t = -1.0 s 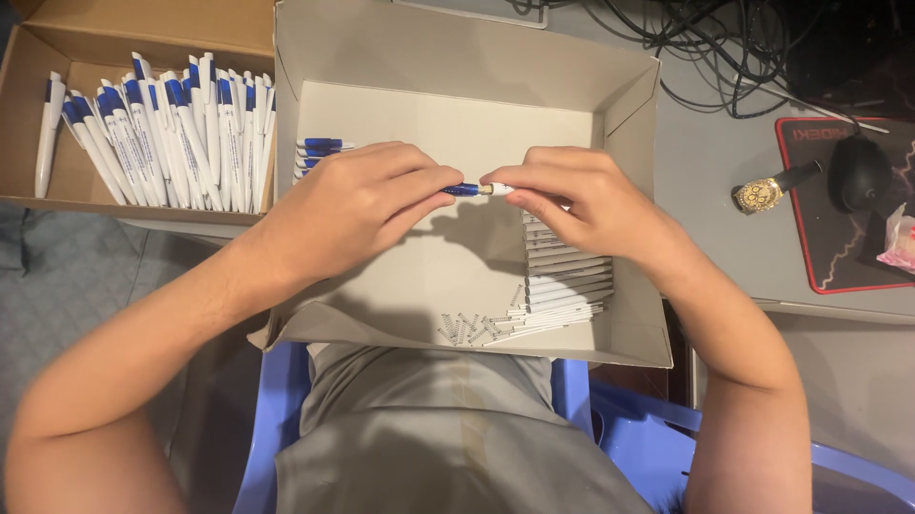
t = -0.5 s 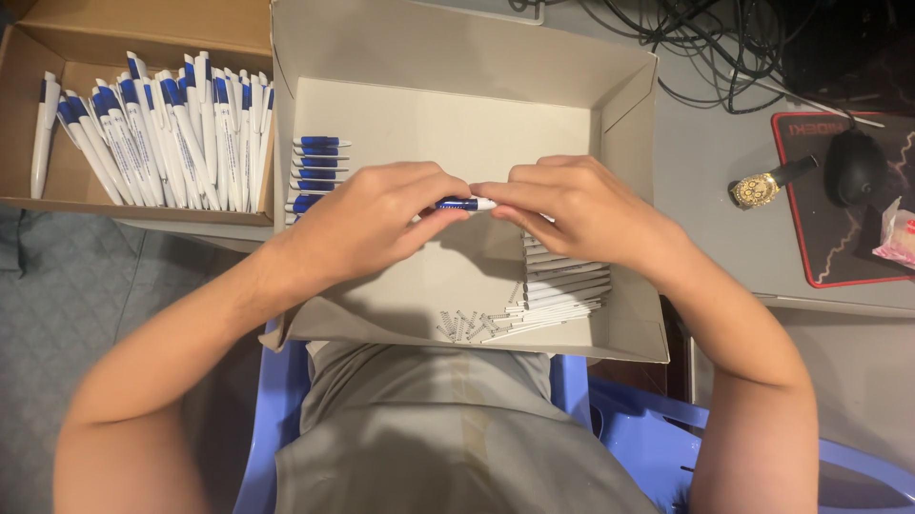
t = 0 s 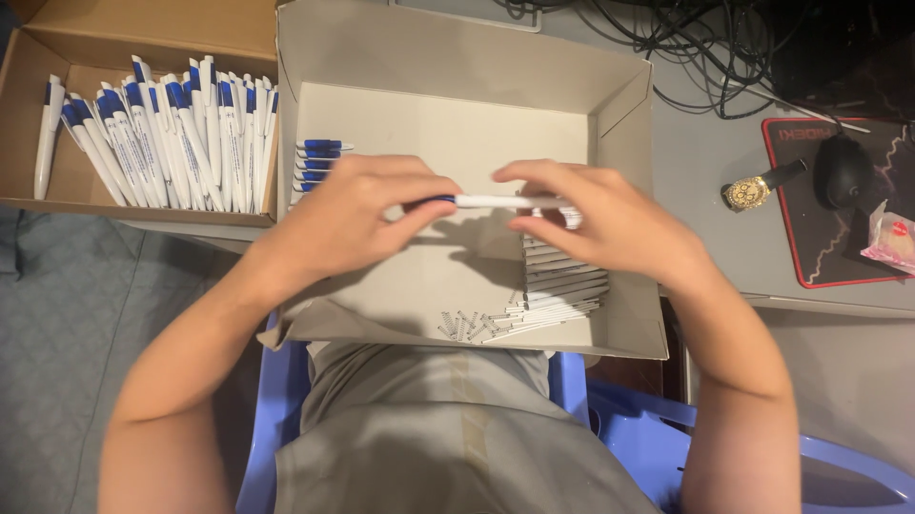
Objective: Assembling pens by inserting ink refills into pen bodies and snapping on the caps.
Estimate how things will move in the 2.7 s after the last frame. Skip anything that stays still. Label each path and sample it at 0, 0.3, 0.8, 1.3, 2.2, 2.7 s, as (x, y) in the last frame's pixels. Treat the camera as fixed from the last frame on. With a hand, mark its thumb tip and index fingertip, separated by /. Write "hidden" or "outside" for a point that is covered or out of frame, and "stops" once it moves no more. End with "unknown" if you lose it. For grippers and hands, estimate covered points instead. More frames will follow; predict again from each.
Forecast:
blue pen top section: (437, 201) (413, 228) (412, 228) (419, 234) stops
white pen barrel: (512, 201) (492, 229) (496, 223) stops
left hand: (450, 207)/(469, 199) (423, 230)/(446, 221) (425, 233)/(444, 219) (434, 243)/(450, 226) (432, 236)/(447, 223) (435, 248)/(414, 234)
right hand: (518, 220)/(498, 183) (549, 234)/(532, 220) (549, 229)/(540, 218) (550, 225)/(540, 221) (550, 228)/(538, 218) (554, 221)/(552, 235)

